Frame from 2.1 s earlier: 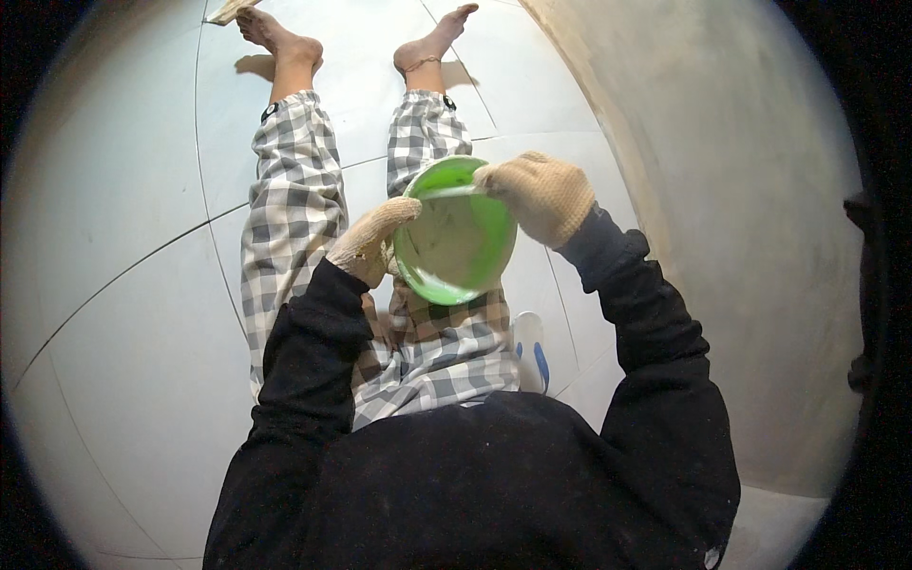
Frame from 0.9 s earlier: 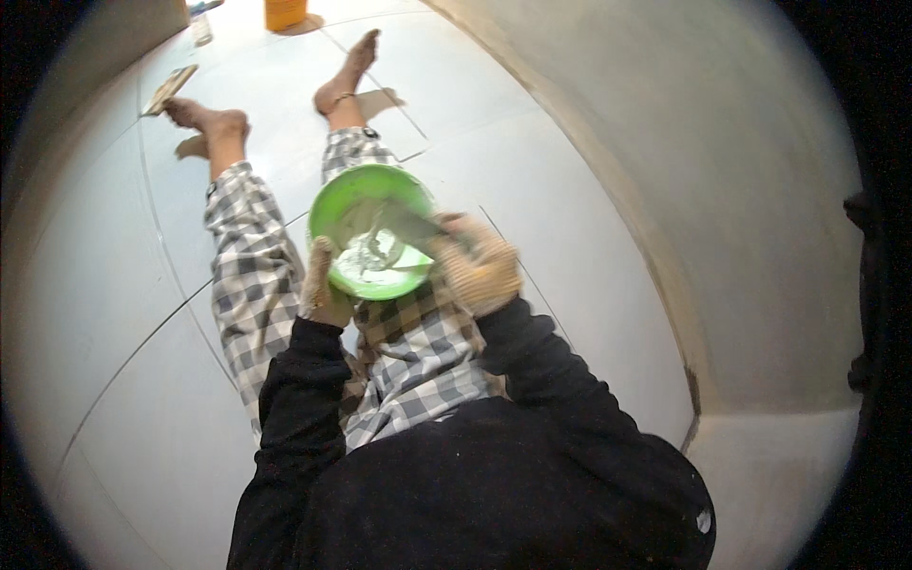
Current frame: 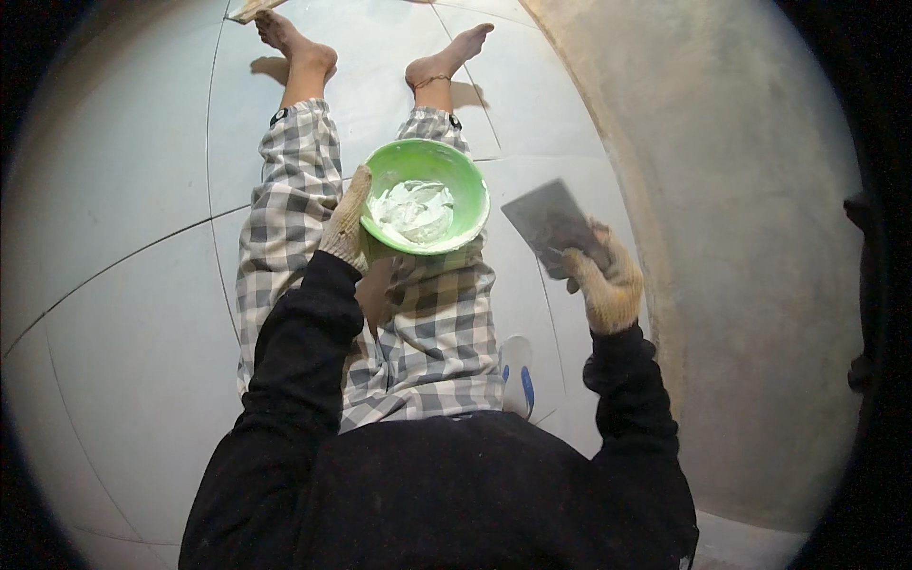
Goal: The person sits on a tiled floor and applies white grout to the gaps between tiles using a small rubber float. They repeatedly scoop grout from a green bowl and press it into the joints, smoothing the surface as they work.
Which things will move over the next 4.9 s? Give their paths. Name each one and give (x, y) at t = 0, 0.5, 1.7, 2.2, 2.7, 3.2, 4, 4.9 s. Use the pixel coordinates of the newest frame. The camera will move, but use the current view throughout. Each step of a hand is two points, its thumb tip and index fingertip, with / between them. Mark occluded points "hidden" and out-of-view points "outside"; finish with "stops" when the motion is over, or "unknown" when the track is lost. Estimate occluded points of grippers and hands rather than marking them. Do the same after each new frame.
green plastic bowl: (423, 197) (378, 182) (391, 166) (399, 167) (401, 162) (402, 161) (411, 157) (404, 163)
flat metal scraper: (551, 225) (470, 153) hidden (336, 148) (337, 147) (339, 144) (345, 144) (338, 146)
blue and white flip-flop: (516, 382) hidden (536, 385) (537, 189) (523, 175) (500, 252) (466, 146) (589, 225)
left hand: (384, 182)/(388, 163) (286, 185)/(341, 161) (321, 165)/(343, 148) (347, 157)/(373, 161) (359, 145)/(381, 155) (355, 146)/(378, 152) (379, 148)/(391, 152) (353, 160)/(368, 162)
right hand: (567, 250)/(573, 225) (481, 178)/(480, 169) (518, 365)/(544, 331) (541, 210)/(508, 163) (539, 156)/(517, 147) (500, 238)/(512, 218) (506, 161)/(461, 151) (590, 219)/(567, 200)

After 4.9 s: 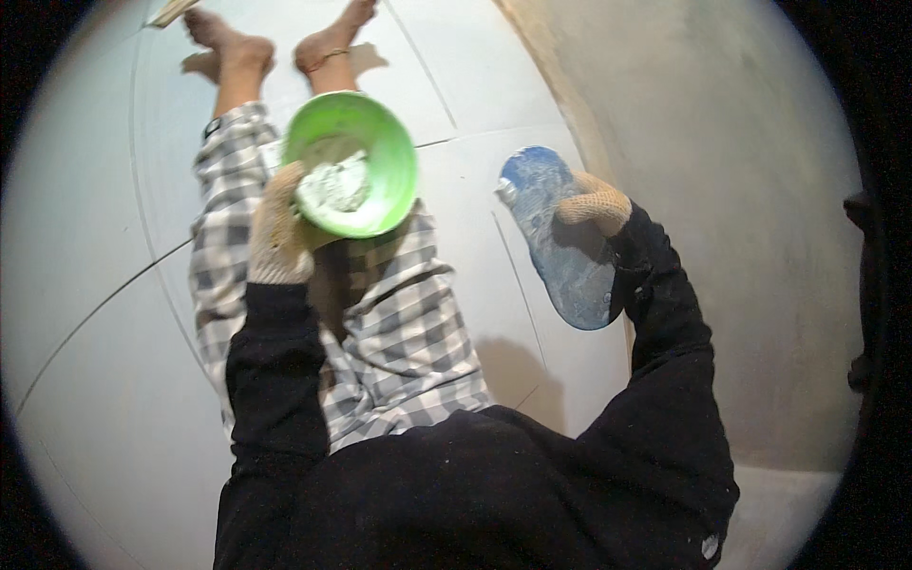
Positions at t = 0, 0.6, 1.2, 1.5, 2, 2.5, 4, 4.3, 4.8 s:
green plastic bowl: (349, 164) (334, 175) (337, 174) (334, 173) (325, 172) (330, 171) (325, 175) (328, 176) (347, 180)
blue and white flip-flop: (563, 238) (522, 260) (524, 204) (527, 172) (546, 251) (525, 270) (566, 282) (521, 210) (538, 282)
left hand: (292, 172)/(309, 166) (260, 184)/(275, 169) (263, 187)/(277, 174) (259, 186)/(275, 170) (262, 185)/(266, 166) (257, 185)/(275, 172) (231, 175)/(271, 163) (259, 183)/(253, 159) (261, 156)/(303, 151)
right hand: (558, 212)/(531, 187) (508, 228)/(510, 213) (525, 210)/(507, 184) (506, 183)/(474, 174) (527, 240)/(521, 223) (524, 273)/(502, 251) (536, 289)/(515, 280) (523, 220)/(506, 200) (534, 266)/(522, 239)

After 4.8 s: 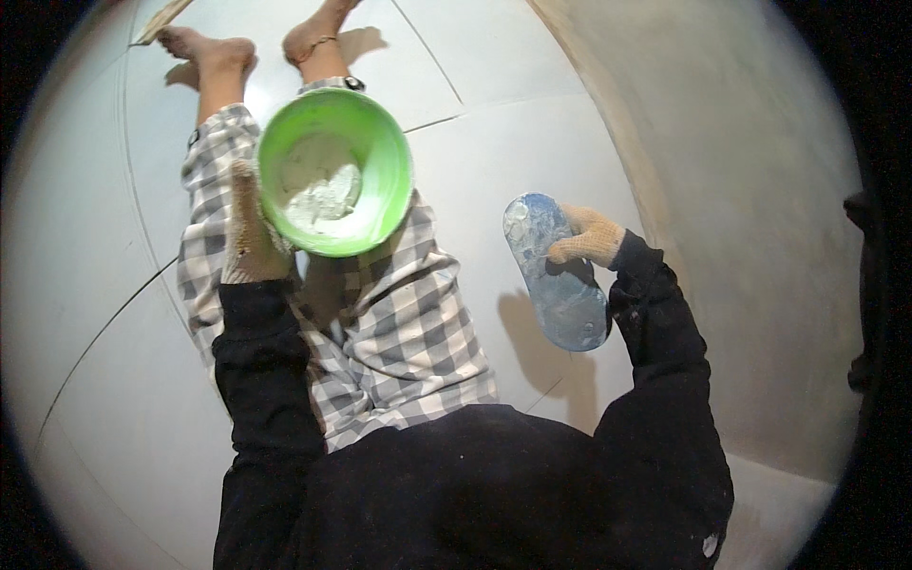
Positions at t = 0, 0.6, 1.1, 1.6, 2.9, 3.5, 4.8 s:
blue and white flip-flop: (556, 271) (369, 176) (424, 225) (571, 272) (574, 256) (572, 183) (547, 203)
left hand: (238, 161)/(287, 147) (286, 166)/(317, 159) (278, 160)/(315, 153) (249, 174)/(274, 153) (241, 180)/(262, 158) (243, 176)/(267, 154) (247, 176)/(272, 155)
right hand: (551, 254)/(538, 222) (368, 183)/(342, 170) (394, 229)/(353, 200) (554, 245)/(553, 224) (556, 248)/(544, 228) (518, 195)/(505, 182) (539, 207)/(533, 199)

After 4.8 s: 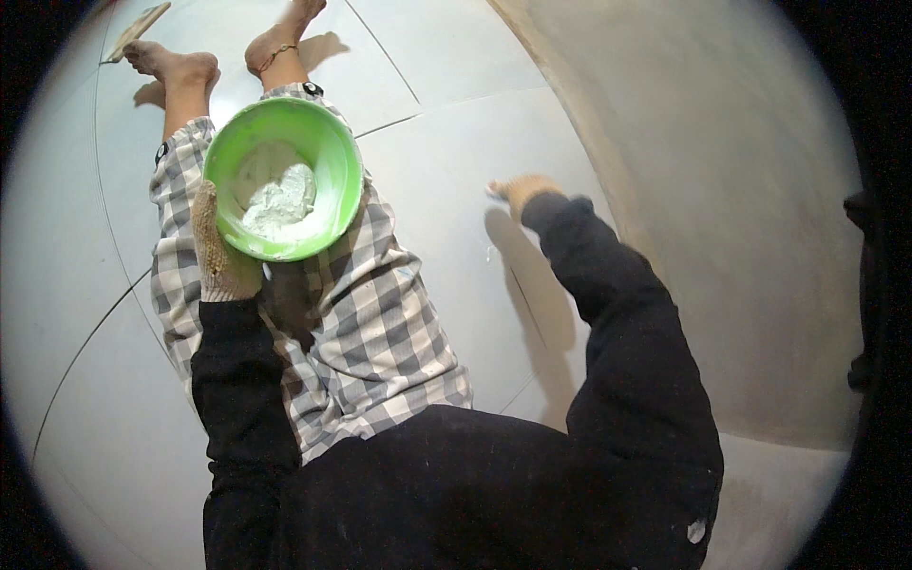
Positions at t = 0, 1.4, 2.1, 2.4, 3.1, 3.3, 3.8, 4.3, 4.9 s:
green plastic bowl: (282, 180) (281, 174) (302, 165) (300, 164) (293, 169) (292, 167) (298, 166) (304, 163) (316, 170)
blue and white flip-flop: (513, 198) (523, 262) (407, 196) (538, 206) (537, 249) (575, 316) (536, 280) (435, 196) (457, 184)
left hand: (210, 189)/(234, 166) (186, 187)/(236, 151) (247, 178)/(246, 151) (229, 168)/(248, 151) (215, 180)/(238, 160) (219, 173)/(240, 153) (217, 174)/(236, 150) (228, 160)/(260, 151) (273, 167)/(285, 157)
right hand: (505, 203)/(499, 195) (510, 252)/(494, 231) (395, 228)/(342, 206) (559, 217)/(517, 189) (486, 248)/(474, 233) (527, 302)/(524, 296) (526, 269)/(508, 242) (422, 212)/(368, 197) (409, 175)/(400, 149)

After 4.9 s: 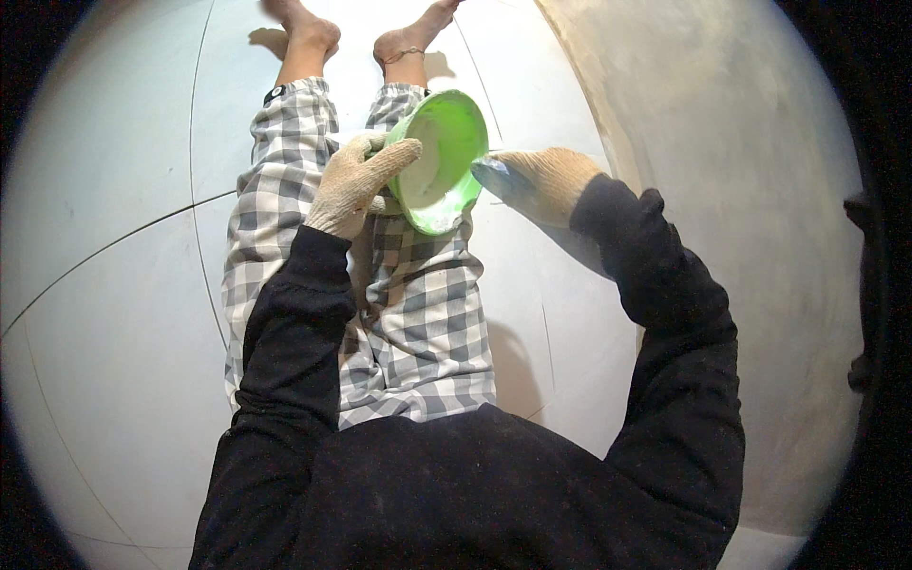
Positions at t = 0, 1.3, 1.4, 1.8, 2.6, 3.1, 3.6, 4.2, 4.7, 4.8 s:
green plastic bowl: (437, 161) (426, 160) (421, 158) (405, 155) stops
blue and white flip-flop: (537, 211) (613, 333) (602, 361) (541, 343) (585, 317) (539, 355) (590, 302) (571, 378) (595, 368) (584, 336)
left hand: (412, 142)/(406, 141) (376, 143)/(381, 138) (369, 146)/(371, 137) (347, 164)/(347, 137) (351, 152)/(355, 147) (348, 143)/(355, 140) (349, 145)/(354, 138) (342, 141)/(347, 135) (351, 140)/(356, 138) (351, 141)/(354, 137)
right hand: (503, 192)/(497, 170) (613, 305)/(600, 291) (601, 336)/(594, 324) (541, 334)/(546, 309) (548, 310)/(540, 301) (546, 341)/(549, 322) (547, 303)/(541, 287) (562, 358)/(558, 341) (556, 352)/(553, 343) (548, 326)/(539, 307)

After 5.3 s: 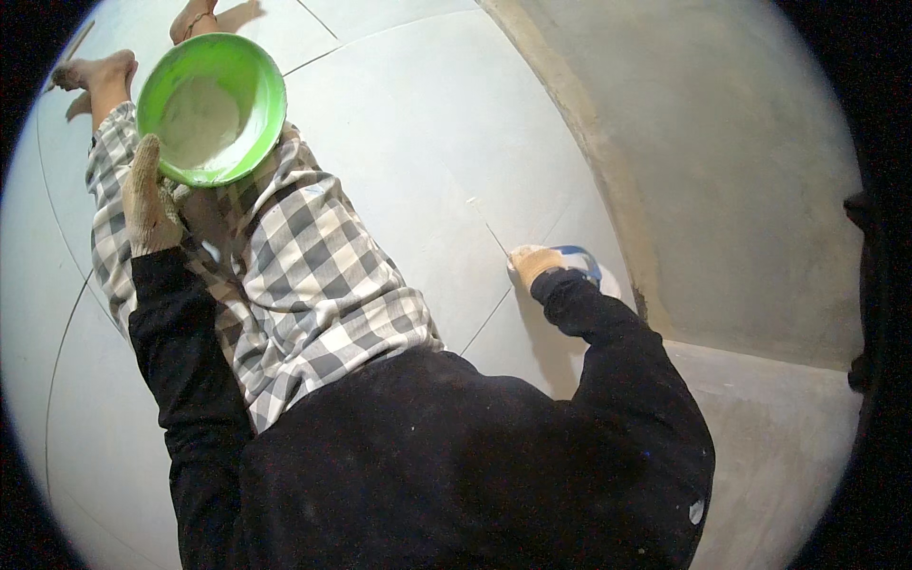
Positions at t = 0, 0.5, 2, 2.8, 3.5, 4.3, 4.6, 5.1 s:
green plastic bowl: (211, 111) (211, 114) (239, 83) (255, 84) (254, 86) (236, 88) stops
blue and white flip-flop: (569, 271) (528, 242) (430, 98) (384, 127) (548, 270) (548, 215) (523, 256) (523, 283)
left hand: (146, 143)/(159, 133) (151, 150)/(161, 138) (198, 104)/(216, 96) (241, 95)/(233, 95) (203, 119)/(211, 106) (185, 135)/(191, 123) stops
right hand: (513, 259)/(513, 253) (489, 227)/(481, 214) (415, 95)/(377, 76) (325, 127)/(309, 117) (529, 252)/(526, 233) (506, 214)/(491, 198) (514, 252)/(508, 245) (513, 267)/(512, 261)

